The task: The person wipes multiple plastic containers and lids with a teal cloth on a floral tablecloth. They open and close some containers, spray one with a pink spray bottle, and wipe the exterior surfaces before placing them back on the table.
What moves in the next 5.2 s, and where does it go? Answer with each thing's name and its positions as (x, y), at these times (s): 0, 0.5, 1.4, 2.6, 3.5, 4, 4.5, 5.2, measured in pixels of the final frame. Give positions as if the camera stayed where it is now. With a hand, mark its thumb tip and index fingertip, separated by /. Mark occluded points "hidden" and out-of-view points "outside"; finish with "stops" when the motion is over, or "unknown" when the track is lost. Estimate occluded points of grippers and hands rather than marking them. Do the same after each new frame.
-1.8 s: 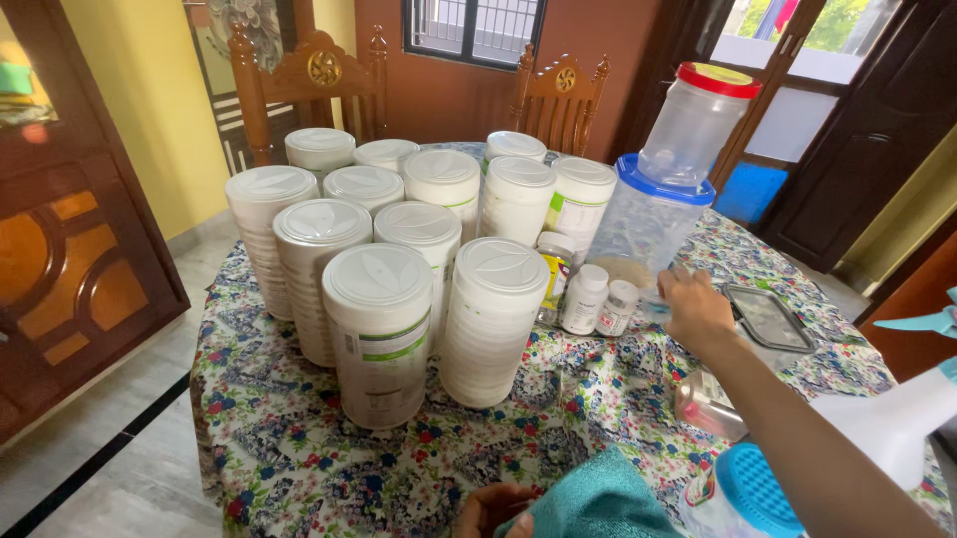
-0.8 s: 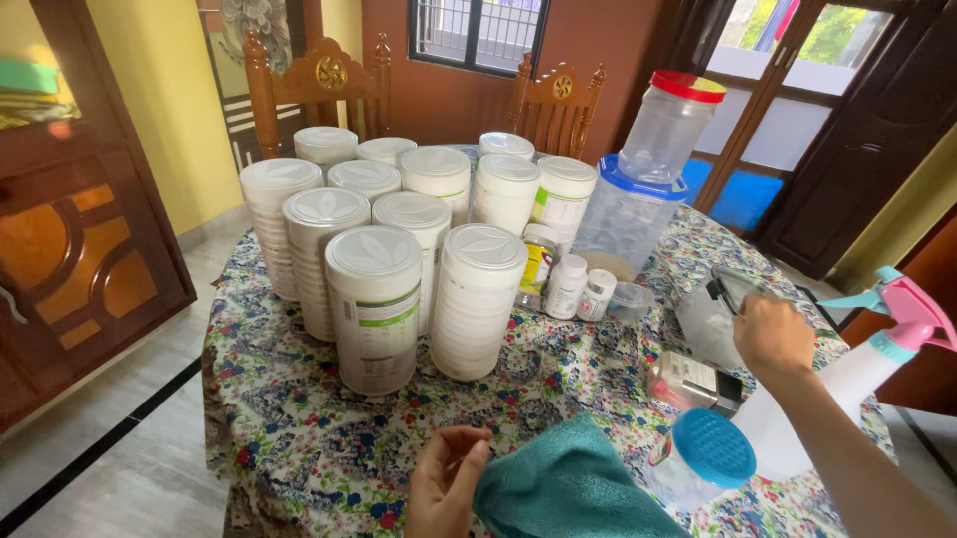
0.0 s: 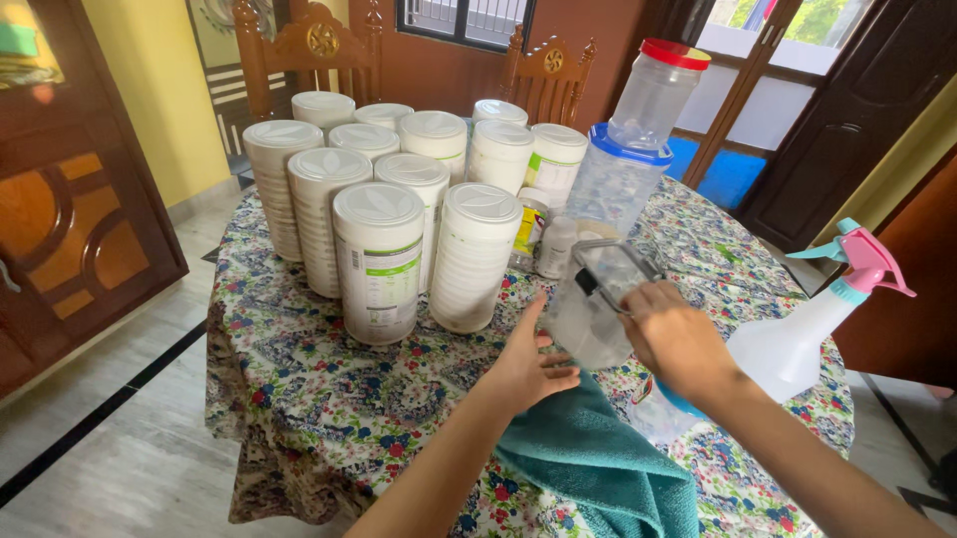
clear square container with grey clip lid: (601, 302) (526, 320) (508, 392) (488, 356) (513, 378) (485, 350) (506, 374) (525, 282)
teal cloth: (595, 460) (595, 460) (612, 479) (595, 409) (610, 424) (621, 464) (610, 473) (589, 451)
left hand: (538, 299)/(555, 339) (507, 322)/(470, 318) (487, 374)/(474, 364) (499, 437)/(468, 324) (511, 371)/(460, 333) (485, 351)/(444, 353) (486, 370)/(451, 337) (561, 327)/(454, 250)
right hand: (626, 325)/(633, 311) (558, 381)/(570, 358) (541, 378)/(542, 336) (509, 437)/(477, 395) (634, 406)/(620, 366) (505, 406)/(517, 355) (571, 340)/(558, 335) (524, 378)/(605, 248)

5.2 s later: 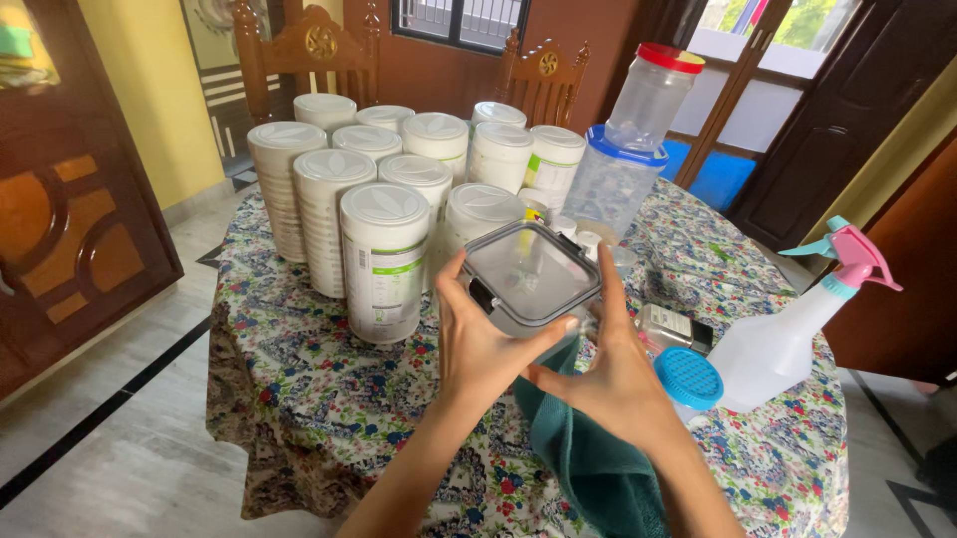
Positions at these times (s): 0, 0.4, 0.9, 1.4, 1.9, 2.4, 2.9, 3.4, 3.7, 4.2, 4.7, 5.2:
clear square container with grey clip lid: (531, 282) (651, 211) (709, 230) (695, 272) stops
teal cloth: (591, 448) (547, 439) (547, 439) (547, 439) (547, 439) (547, 439) (547, 439) (663, 467) (644, 506) (635, 499) (636, 448) (656, 463)
small clear jar with blue lid: (685, 384) (685, 384) (685, 384) (685, 384) (685, 384) (653, 365) (493, 330) (484, 381) (518, 400) (524, 391) stops
left hand: (568, 326)/(462, 251) (663, 243)/(593, 174) (697, 254)/(657, 233) (660, 282)/(638, 268) (673, 301)/(652, 282) (629, 365)/(635, 310) (519, 357)/(488, 279) (505, 416)/(480, 335) (538, 439)/(517, 355) stops
right hand: (532, 375)/(610, 249) (643, 251)/(693, 180) (670, 248)/(735, 216) (670, 283)/(718, 264) (671, 279)/(691, 269) (648, 385)/(667, 321) (518, 403)/(523, 371) (601, 372)/(616, 370) (551, 382)/(536, 356) (574, 412)/(554, 384) (561, 435)/(538, 402) (551, 429)/(540, 401)

